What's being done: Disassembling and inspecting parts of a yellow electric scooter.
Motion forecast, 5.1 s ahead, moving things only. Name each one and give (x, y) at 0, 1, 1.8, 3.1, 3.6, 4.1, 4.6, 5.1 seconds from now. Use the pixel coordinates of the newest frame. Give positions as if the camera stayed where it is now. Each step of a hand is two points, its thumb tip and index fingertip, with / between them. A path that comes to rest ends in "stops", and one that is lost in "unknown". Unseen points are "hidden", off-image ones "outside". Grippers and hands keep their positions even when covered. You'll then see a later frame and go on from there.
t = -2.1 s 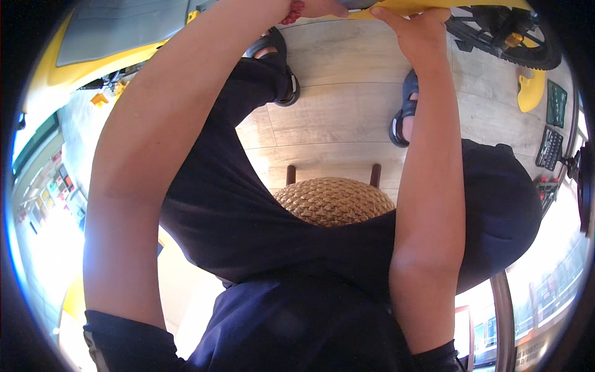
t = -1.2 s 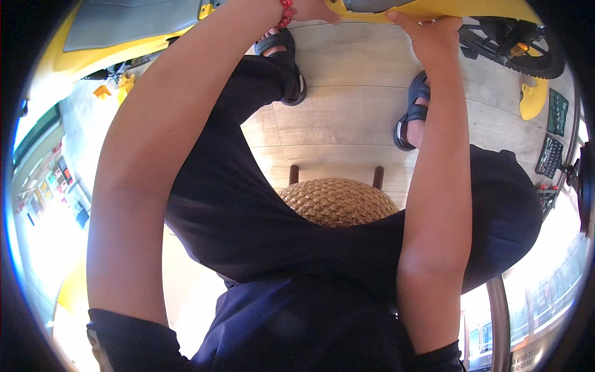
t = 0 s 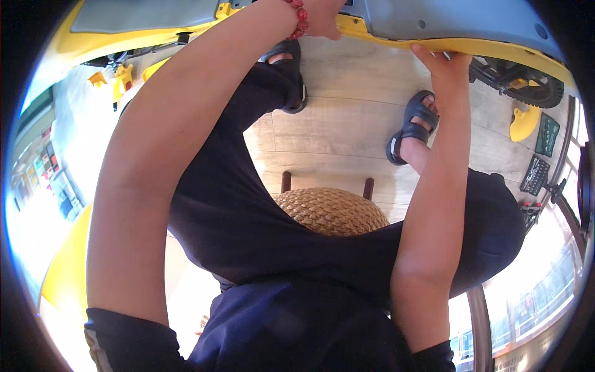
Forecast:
left hand: (339, 31)/outside (337, 29)/(348, 2) (339, 30)/(354, 3) (352, 26)/(361, 6) (357, 28)/(364, 8) (377, 28)/(374, 3) (405, 146)/(397, 121) (397, 137)/(391, 108)
right hand: (412, 44)/(449, 35) (418, 45)/(446, 37) (364, 2)/(377, 6) outside outside outside outside outside

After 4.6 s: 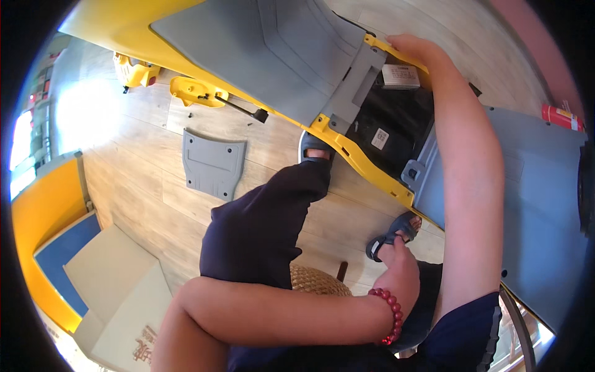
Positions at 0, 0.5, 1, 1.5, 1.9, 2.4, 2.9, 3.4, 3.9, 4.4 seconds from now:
left hand: (398, 287)/(397, 267) (394, 279)/(396, 256) (398, 276)/(401, 254) (402, 275)/(401, 257) (412, 296)/(417, 273) (395, 302)/(398, 287) (396, 288)/(397, 279) (398, 294)/(400, 289) (350, 238)/(358, 207) (253, 237)/(247, 201)
right hand: (386, 34)/(388, 44) (372, 41)/(369, 50) (346, 11)/(349, 29) (347, 14)/(355, 33) (379, 19)/(386, 19) (310, 122)/(328, 106) (322, 129)/(338, 113) (456, 296)/(462, 288) (433, 321)/(443, 315) (426, 303)/(432, 296)

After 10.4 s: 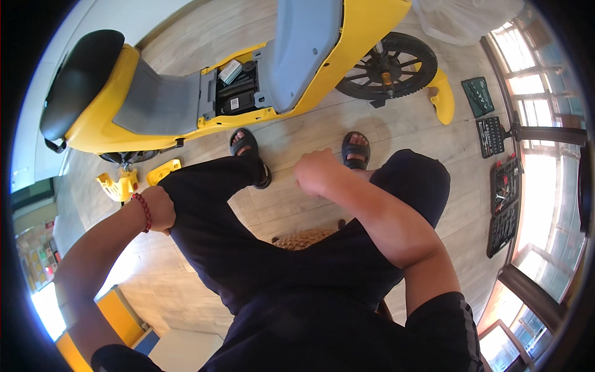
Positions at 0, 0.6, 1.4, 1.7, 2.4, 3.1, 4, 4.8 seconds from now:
left hand: (165, 234)/(158, 220) (166, 235)/(158, 221) (178, 225)/(176, 208) (181, 217)/(178, 210) (192, 202)/(188, 181) (217, 200)/(219, 186) (233, 341)/(248, 336) (280, 362)/(287, 356)
right hand: (301, 183)/(309, 178) (303, 183)/(313, 178) (319, 164)/(328, 156) (376, 142)/(380, 135) (370, 180)/(375, 154) (355, 170)/(358, 150) (308, 161)/(325, 162) (169, 223)/(181, 214)

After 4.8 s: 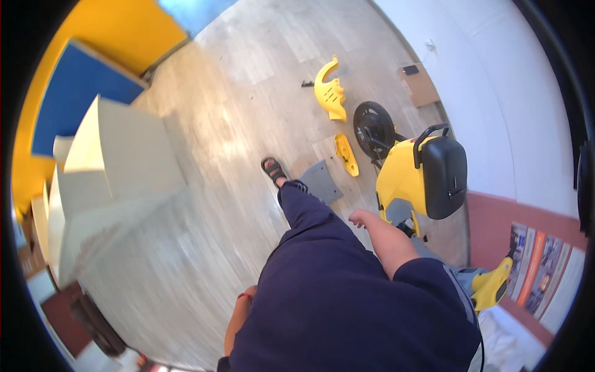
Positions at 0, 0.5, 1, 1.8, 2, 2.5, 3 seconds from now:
left hand: (261, 286)/(260, 285) (193, 228)/(196, 227) (160, 176)/(164, 176) (182, 166)/(185, 169) (180, 184)/(185, 186) (185, 201)/(191, 204) (151, 157)/(157, 158)
right hand: (350, 221)/(350, 221) (260, 165)/(265, 165) (244, 196)/(252, 195) (270, 169)/(271, 179) (285, 153)/(295, 159) (219, 92)/(224, 93) (107, 141)/(110, 141)

